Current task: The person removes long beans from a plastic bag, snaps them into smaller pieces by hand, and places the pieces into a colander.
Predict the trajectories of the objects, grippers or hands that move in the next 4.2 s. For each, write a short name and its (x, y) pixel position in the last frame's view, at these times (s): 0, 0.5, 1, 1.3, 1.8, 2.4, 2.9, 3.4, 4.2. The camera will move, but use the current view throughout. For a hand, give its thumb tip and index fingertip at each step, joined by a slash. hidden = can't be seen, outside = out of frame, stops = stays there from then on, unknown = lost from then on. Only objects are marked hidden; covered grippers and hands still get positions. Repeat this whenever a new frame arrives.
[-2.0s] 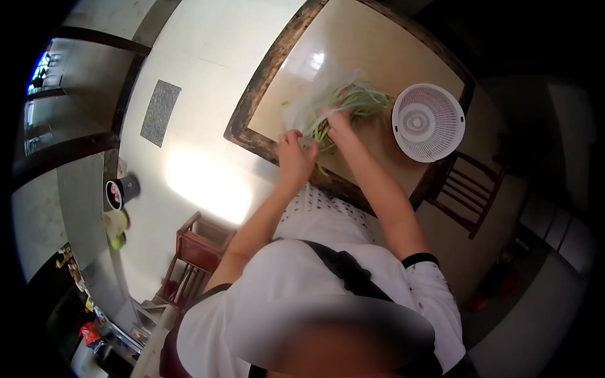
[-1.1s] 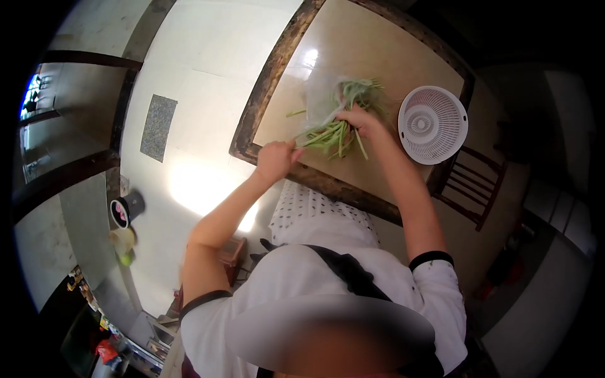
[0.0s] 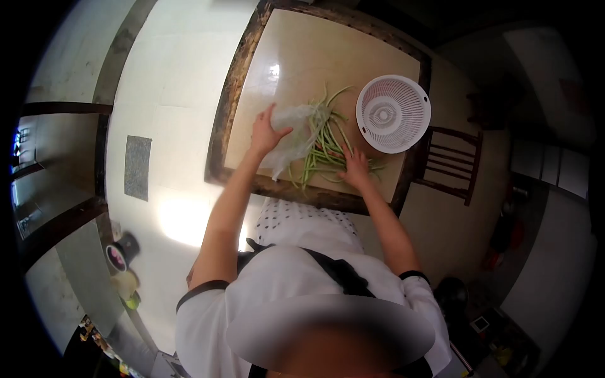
clear plastic bag: (295, 132) (319, 139) (322, 83) (286, 110) (248, 143) (257, 136) (256, 132) (295, 51) (295, 73)
bunch of long green beans: (327, 144) (328, 170) (328, 170) (328, 170) (328, 170) (328, 170) (324, 160) (327, 167) (319, 163)
left hand: (278, 114)/(269, 106) (342, 85)/(340, 86) (345, 4)/(343, 11) (251, 99)/(251, 96) (209, 139)/(212, 135) (268, 109)/(240, 86) (276, 129)/(271, 108) (300, 44)/(303, 41) (278, 119)/(277, 115)
right hand: (341, 175)/(344, 146) (339, 181)/(348, 153) (342, 185)/(345, 165) (337, 183)/(341, 163) (364, 175)/(362, 171) (345, 192)/(359, 164) (338, 182)/(335, 165) (350, 195)/(344, 181) (339, 190)/(345, 176)

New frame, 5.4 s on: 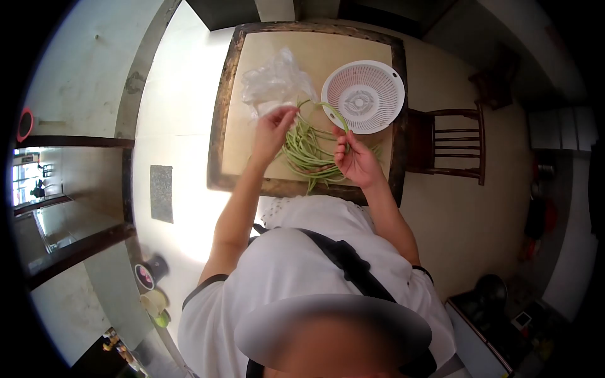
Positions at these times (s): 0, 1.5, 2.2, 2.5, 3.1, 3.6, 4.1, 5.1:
single long green bean: (326, 106) (312, 112) (308, 97) (316, 118) (319, 120) (310, 122) (316, 116) (317, 121)
left hand: (292, 113)/(297, 113) (302, 102)/(313, 100) (298, 94)/(308, 95) (312, 108)/(321, 110) (313, 113)/(322, 115) (303, 109)/(312, 109) (316, 119)/(324, 118) (309, 116)/(316, 113)
right hand: (353, 134)/(335, 130) (336, 135)/(327, 137) (323, 149)/(319, 152) (323, 135)/(314, 137) (328, 133)/(321, 136) (319, 140)/(316, 147) (321, 133)/(313, 134) (320, 138)/(317, 142)

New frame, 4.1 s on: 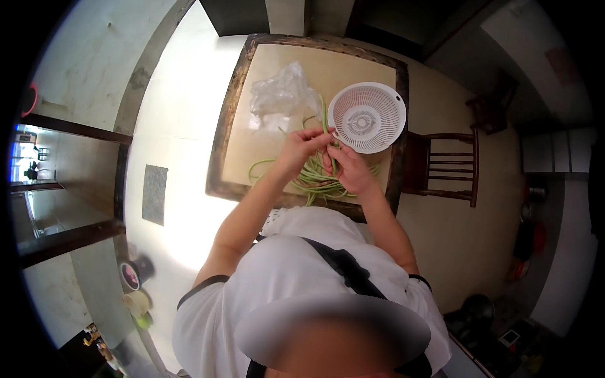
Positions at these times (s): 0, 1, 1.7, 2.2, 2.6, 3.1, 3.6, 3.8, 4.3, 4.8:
single long green bean: (327, 132) (327, 137) (338, 156) (331, 169) (329, 172) (319, 163) (323, 155) (329, 145) (368, 125) (368, 119)
left hand: (328, 135)/(335, 135) (321, 132)/(327, 130) (341, 159)/(345, 155) (312, 164)/(313, 165) (313, 166)/(315, 171) (311, 145)/(313, 151) (313, 141)/(313, 139) (313, 130)/(313, 127) (274, 108)/(275, 110) (275, 93)/(274, 92)
right hand: (331, 150)/(323, 149) (330, 154)/(327, 157) (333, 147)/(326, 151) (323, 171)/(321, 172) (319, 170)/(319, 167) (318, 157)/(319, 146) (317, 141)/(320, 135) (319, 132)/(318, 135) (370, 113)/(380, 116) (308, 162)/(308, 156)

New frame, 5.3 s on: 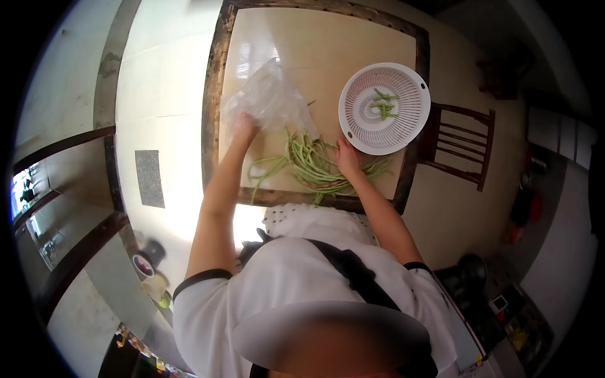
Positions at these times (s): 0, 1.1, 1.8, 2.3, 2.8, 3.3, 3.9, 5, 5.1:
clear plastic bag: (268, 102) (274, 145) stops
single long green bean: (333, 146) (350, 176) (361, 196) (332, 206) (261, 202) (292, 242) (260, 157) (251, 147) (274, 155)
left hand: (253, 122)/(250, 117) (313, 181)/(316, 160) (341, 202)/(344, 195) (330, 213)/(327, 207) (219, 185)/(222, 178) (293, 180)/(305, 175) (284, 167)/(288, 156) (270, 166)/(270, 153) (282, 174)/(283, 160)
right hand: (338, 148)/(339, 141) (374, 206)/(371, 203) (372, 215)/(376, 203) (335, 210)/(335, 209) (298, 169)/(296, 160) (304, 210)/(287, 212) (322, 173)/(321, 175) (349, 148)/(342, 155) (353, 149)/(346, 155)

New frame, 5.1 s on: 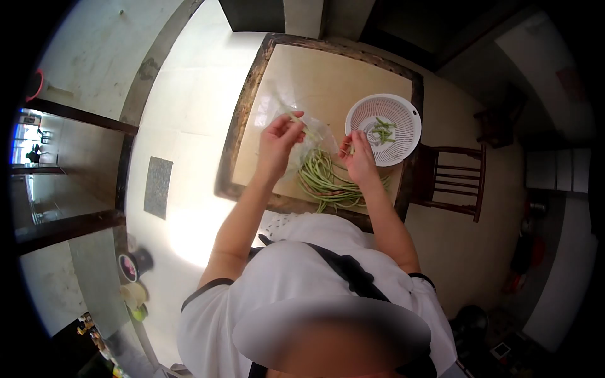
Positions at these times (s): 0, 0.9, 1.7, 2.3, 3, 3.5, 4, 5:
single long green bean: (296, 120) (295, 129) (324, 147) (352, 139) (318, 153) (321, 135) (327, 126) (381, 129)
left hand: (301, 125)/(303, 118) (304, 131)/(305, 124) (318, 145)/(320, 143) (304, 138)/(304, 128) (292, 165)/(296, 153) (282, 162)/(284, 156) (282, 161)/(282, 157) (288, 156)/(288, 139)
right hand: (354, 131)/(348, 135) (359, 134)/(356, 134) (328, 149)/(328, 146) (341, 142)/(340, 142) (313, 153)/(309, 147) (308, 134)/(310, 131) (311, 125)/(313, 122) (328, 180)/(329, 178)

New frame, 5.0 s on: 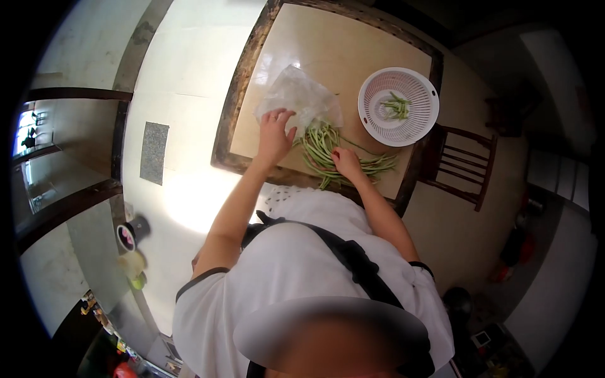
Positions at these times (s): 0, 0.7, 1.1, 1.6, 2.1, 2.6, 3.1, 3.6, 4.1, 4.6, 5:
single long green bean: (334, 153) (333, 134) (352, 126) (308, 142) (285, 158) (318, 122) (308, 112) (292, 134) (297, 135) (303, 136) (343, 121)
left hand: (293, 131)/(293, 112) (332, 142)/(333, 136) (335, 161)/(334, 157) (303, 144)/(308, 147) (284, 125)/(293, 125) (286, 142)/(273, 130) (270, 117)/(265, 120) (268, 116)/(263, 120) (271, 119)/(267, 122) (306, 142)/(284, 94) (333, 124)/(315, 82)
right hand: (334, 155)/(336, 153) (334, 155)/(336, 148) (353, 159)/(349, 150) (311, 145)/(313, 143) (306, 143)/(309, 141) (324, 108)/(326, 105) (297, 95)/(300, 90) (291, 120)/(290, 119) (292, 122)/(283, 112) (320, 138)/(316, 125) (377, 131)/(384, 126)

